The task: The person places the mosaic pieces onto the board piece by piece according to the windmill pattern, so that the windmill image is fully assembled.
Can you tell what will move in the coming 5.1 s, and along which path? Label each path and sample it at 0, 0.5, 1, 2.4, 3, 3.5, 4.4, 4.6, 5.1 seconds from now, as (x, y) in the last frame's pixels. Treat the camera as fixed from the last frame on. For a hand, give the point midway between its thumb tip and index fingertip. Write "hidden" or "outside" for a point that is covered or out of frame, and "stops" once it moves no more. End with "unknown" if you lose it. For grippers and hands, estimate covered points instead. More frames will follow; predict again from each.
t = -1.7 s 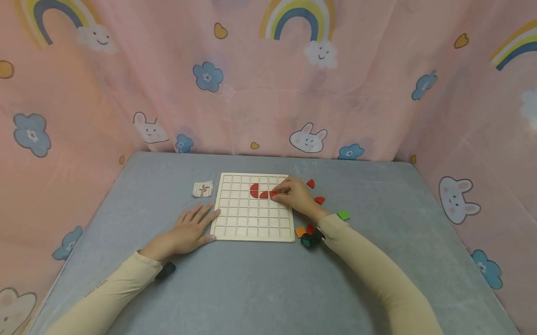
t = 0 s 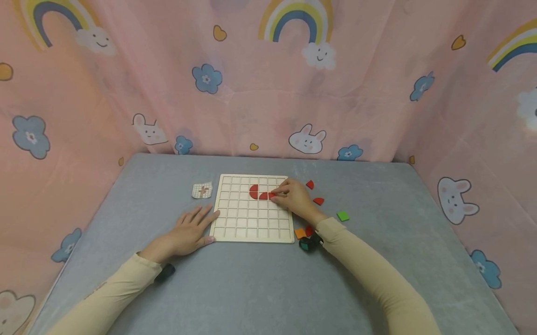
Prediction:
right hand: (279, 195) (279, 195) (279, 195) (289, 189) (315, 192) (321, 203) (319, 211) stops

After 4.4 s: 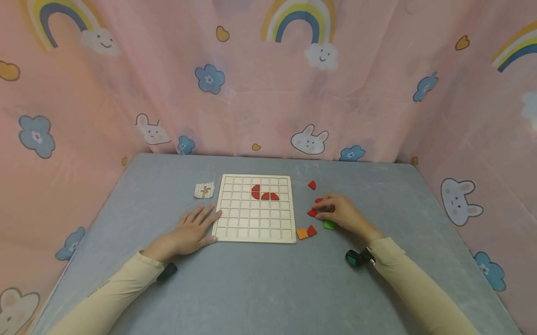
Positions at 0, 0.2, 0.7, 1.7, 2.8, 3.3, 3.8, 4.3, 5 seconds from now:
red quarter-circle mosaic piece: (312, 213) (312, 213) (311, 212) (298, 209) (264, 206) (252, 203) (248, 202) stops
right hand: (321, 212) (321, 213) (320, 211) (306, 209) (272, 206) (261, 203) (257, 201) stops

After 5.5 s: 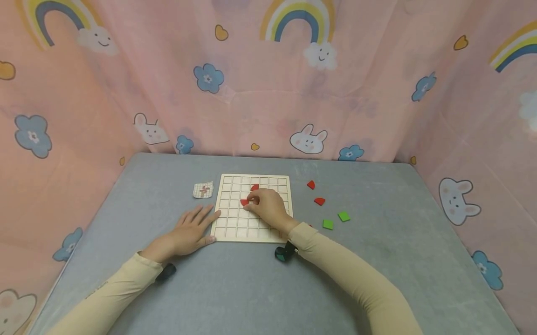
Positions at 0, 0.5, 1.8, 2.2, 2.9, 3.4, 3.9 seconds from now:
right hand: (253, 202) (254, 202) (318, 201) (325, 200) (326, 201) (326, 208) (328, 211)

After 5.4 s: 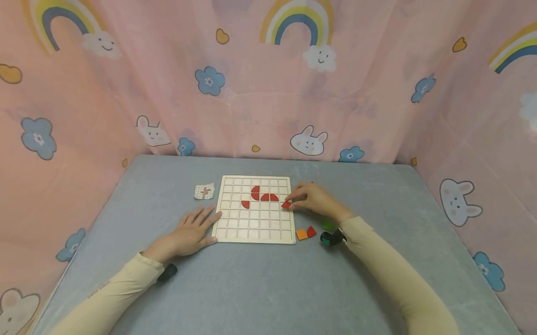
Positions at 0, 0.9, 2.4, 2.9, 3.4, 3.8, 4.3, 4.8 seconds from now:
red quarter-circle mosaic piece: (286, 205) (257, 203) stops
right hand: (294, 205) (266, 203) (261, 204) (262, 203) (263, 202) (263, 202) (263, 202) (280, 189)

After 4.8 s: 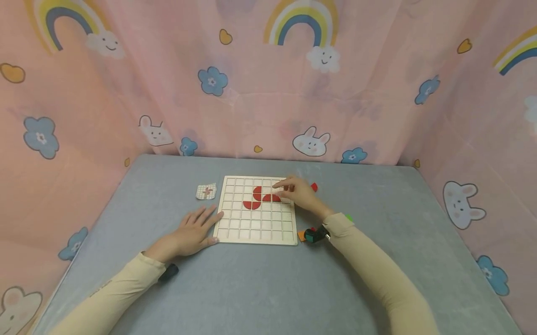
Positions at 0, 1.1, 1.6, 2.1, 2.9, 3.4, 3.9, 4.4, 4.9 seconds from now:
red quarter-circle mosaic piece: (315, 187) (314, 187) (313, 187) (314, 186) (310, 191) (297, 197) (278, 205) (269, 207) (267, 206)
right hand: (282, 190) (321, 186) (321, 186) (321, 186) (317, 190) (303, 197) (284, 205) (275, 206) (273, 205)

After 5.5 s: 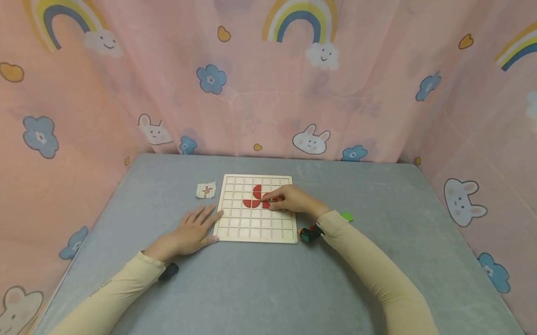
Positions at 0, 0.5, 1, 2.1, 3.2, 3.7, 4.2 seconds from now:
red quarter-circle mosaic piece: (313, 230) (313, 230) (313, 230) (313, 230) (313, 232) (316, 232) (319, 240)
right hand: (272, 204) (272, 204) (272, 204) (280, 201) (319, 229) (324, 233) (327, 239)

